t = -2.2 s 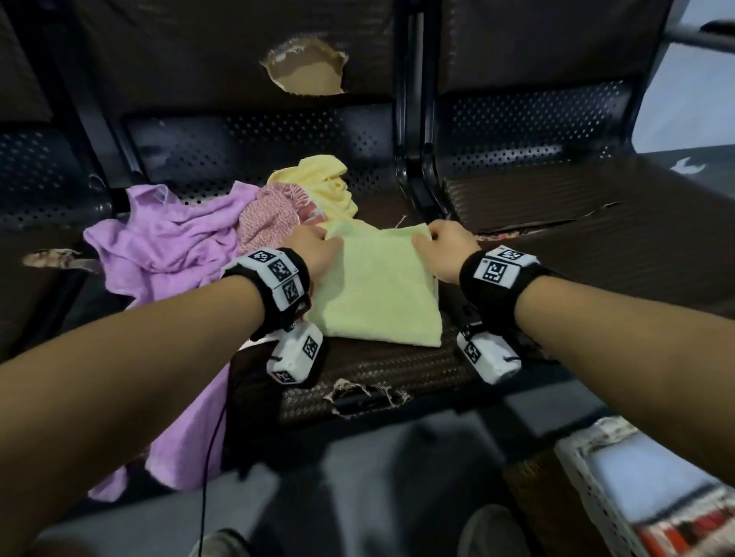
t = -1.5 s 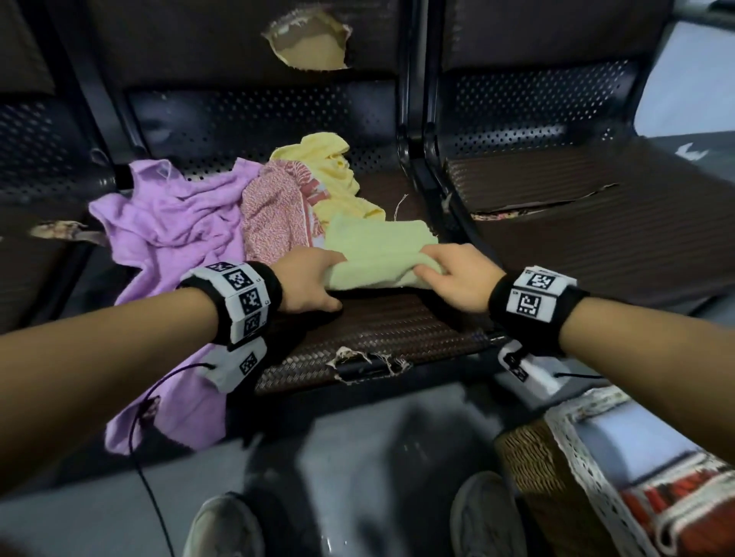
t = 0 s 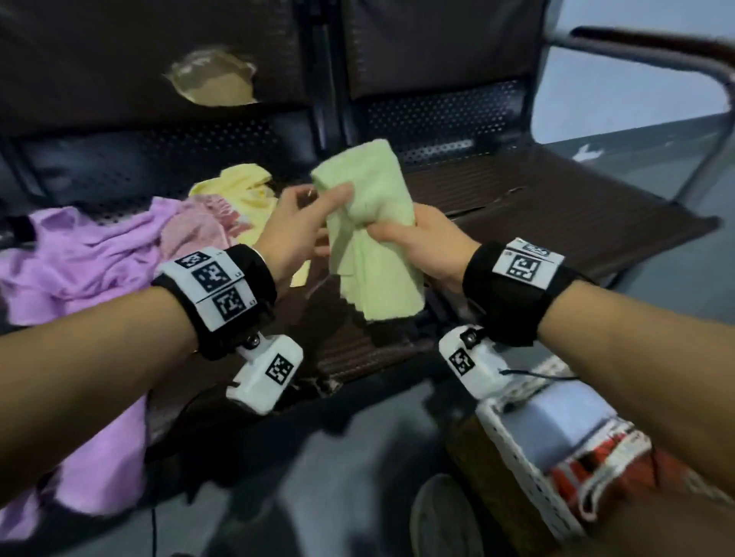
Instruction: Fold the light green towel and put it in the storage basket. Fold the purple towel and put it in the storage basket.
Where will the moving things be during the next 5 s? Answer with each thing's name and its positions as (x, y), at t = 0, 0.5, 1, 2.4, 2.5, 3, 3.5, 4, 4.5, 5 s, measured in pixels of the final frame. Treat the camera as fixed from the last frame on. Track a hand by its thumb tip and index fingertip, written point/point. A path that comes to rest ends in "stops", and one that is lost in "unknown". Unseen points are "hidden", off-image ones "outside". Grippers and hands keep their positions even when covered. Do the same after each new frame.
light green towel: (372, 227) (601, 391) (567, 421) hidden hidden (524, 412) stops
purple towel: (80, 276) hidden hidden (44, 316) (44, 319) (222, 310) (258, 251) (246, 296) (259, 287) (261, 281)
left hand: (348, 189)/(334, 196) (597, 385)/(573, 384) (562, 428)/(542, 400) (139, 329)/(141, 337) (155, 335)/(162, 334) (194, 272)/(202, 243) (236, 216)/(226, 209) (217, 252)/(207, 245) (202, 237)/(230, 224) (242, 257)/(201, 250)
right hand: (370, 235)/(362, 226) (612, 379)/(597, 374) (575, 405)/(573, 410) (122, 304)/(140, 327) (138, 304)/(136, 322) (204, 231)/(216, 250) (325, 125)/(317, 124) (236, 275)/(268, 276) (295, 213)/(279, 214) (292, 192)/(271, 185)

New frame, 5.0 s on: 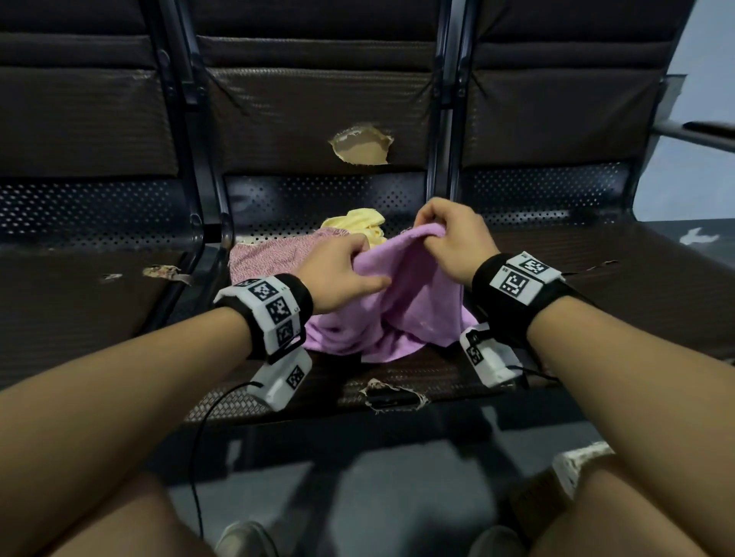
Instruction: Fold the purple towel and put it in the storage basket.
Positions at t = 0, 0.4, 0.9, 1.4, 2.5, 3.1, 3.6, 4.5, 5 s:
purple towel: (400, 299) (385, 302) (380, 300) (372, 294) (366, 282) (376, 288) (373, 288) (361, 252) (357, 228)
left hand: (384, 279)/(361, 269) (358, 250)/(354, 259) (333, 239)/(336, 239) (340, 223)/(358, 209) (289, 215)/(310, 195) (297, 236)/(290, 241) (260, 213)/(274, 233) (273, 169)/(280, 159) (278, 59)/(292, 117)
right hand: (428, 238)/(415, 231) (408, 264)/(421, 261) (396, 267)/(410, 264) (407, 300)/(394, 310) (409, 274)/(425, 288) (451, 253)/(450, 276) (445, 283)/(458, 278) (433, 175)/(454, 203) (421, 119)/(415, 142)

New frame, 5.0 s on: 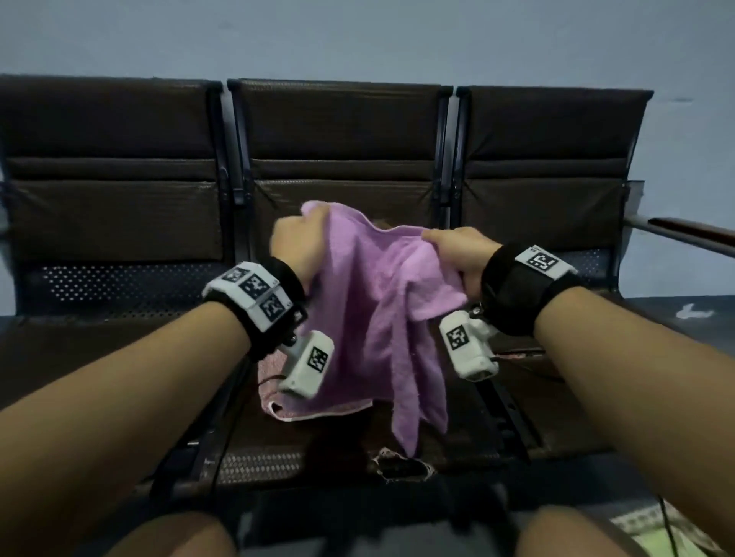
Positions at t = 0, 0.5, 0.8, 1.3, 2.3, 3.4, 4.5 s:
purple towel: (373, 316) (393, 321) (406, 356) (426, 259) (410, 381) (412, 394) (450, 380)
left hand: (321, 203)/(327, 235) (364, 267)/(367, 239) (387, 266)/(385, 265) (395, 227)/(402, 225) (379, 365)/(372, 370) (373, 372)/(369, 379) (430, 341)/(419, 327)
right hand: (421, 238)/(417, 251) (416, 280)/(390, 267) (404, 290)/(415, 292) (462, 235)/(451, 241) (432, 355)/(437, 361) (443, 387)/(458, 398) (430, 383)/(435, 375)

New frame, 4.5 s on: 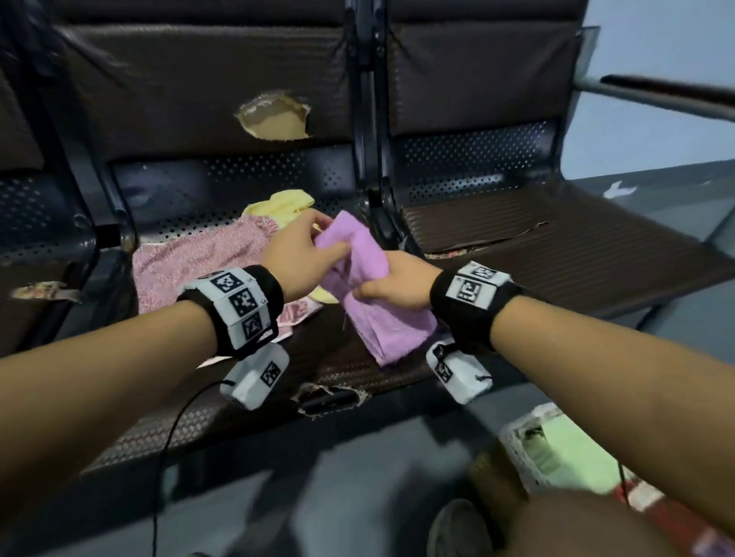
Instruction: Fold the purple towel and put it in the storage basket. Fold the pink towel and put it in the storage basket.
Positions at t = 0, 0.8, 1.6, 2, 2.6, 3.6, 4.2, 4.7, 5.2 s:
purple towel: (373, 293) outside outside hidden hidden hidden hidden hidden hidden
pink speckled towel: (207, 258) (207, 258) (207, 258) (207, 258) (224, 266) (309, 308) (308, 308) (308, 300) (307, 284)
left hand: (349, 245)/(334, 230) outside (586, 351)/(588, 345) (306, 304)/(303, 289) (244, 288)/(240, 294) (270, 262)/(242, 288) (258, 233)/(246, 251) (192, 235)/(210, 246) (184, 240)/(182, 246)
right hand: (355, 298)/(362, 287) outside (590, 350)/(596, 360) (330, 285)/(330, 287) (248, 309)/(249, 290) (361, 249)/(329, 240) (332, 300)/(292, 286) (362, 291)/(380, 302) (406, 238)/(378, 247)

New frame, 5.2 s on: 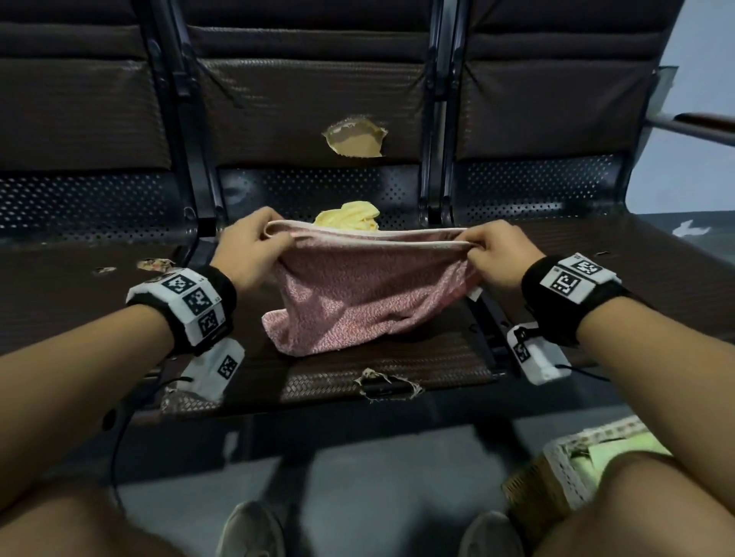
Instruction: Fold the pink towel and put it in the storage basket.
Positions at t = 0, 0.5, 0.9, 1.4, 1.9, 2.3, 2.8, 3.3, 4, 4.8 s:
pink speckled towel: (367, 287) (366, 238) (367, 236) (392, 239) (379, 251) (390, 206) (385, 333) (376, 305) (376, 304) (376, 313)
left hand: (291, 234)/(287, 239) (280, 132)/(285, 149) (332, 46)/(320, 113) (354, 154)/(352, 109) (362, 134)/(370, 135) (334, 193)/(352, 183) (348, 304)/(341, 307) (344, 270)/(342, 277) (345, 341)/(347, 302) (337, 302)/(328, 315)
right hand: (473, 251)/(447, 257) (446, 168)/(477, 197) (439, 94)/(440, 126) (421, 180)/(377, 167) (433, 162)/(441, 167) (435, 184)/(429, 187) (421, 329)/(424, 331) (405, 284)/(413, 291) (412, 321)/(410, 309) (410, 295)/(424, 303)

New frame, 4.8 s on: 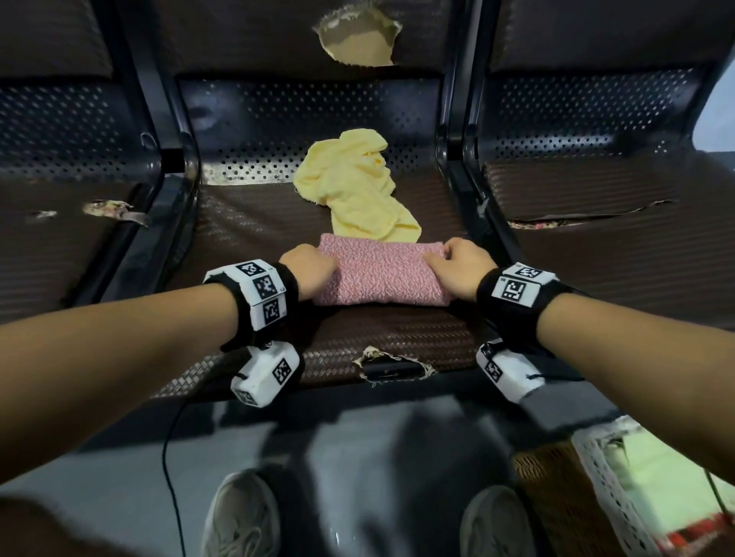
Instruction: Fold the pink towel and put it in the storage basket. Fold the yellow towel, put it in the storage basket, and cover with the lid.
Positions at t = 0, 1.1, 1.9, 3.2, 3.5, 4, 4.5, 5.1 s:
pink speckled towel: (381, 272) (639, 277) outside (650, 467) stops
yellow towel: (354, 186) (354, 186) (354, 186) (354, 186) (351, 198) (364, 229) (389, 256) (396, 253)
left hand: (333, 259)/(323, 274) (592, 202)/(540, 179) (693, 481)/(709, 447) (357, 265)/(353, 251) (345, 265)/(347, 243) (352, 233)/(353, 216) (406, 186)/(417, 146) (371, 233)/(356, 216)
right hand: (424, 253)/(440, 262) (576, 267)/(571, 242) (679, 471)/(677, 490) (399, 248)/(405, 230) (379, 238)/(399, 208) (381, 198)/(394, 220) (417, 197)/(407, 190) (472, 178)/(454, 183)

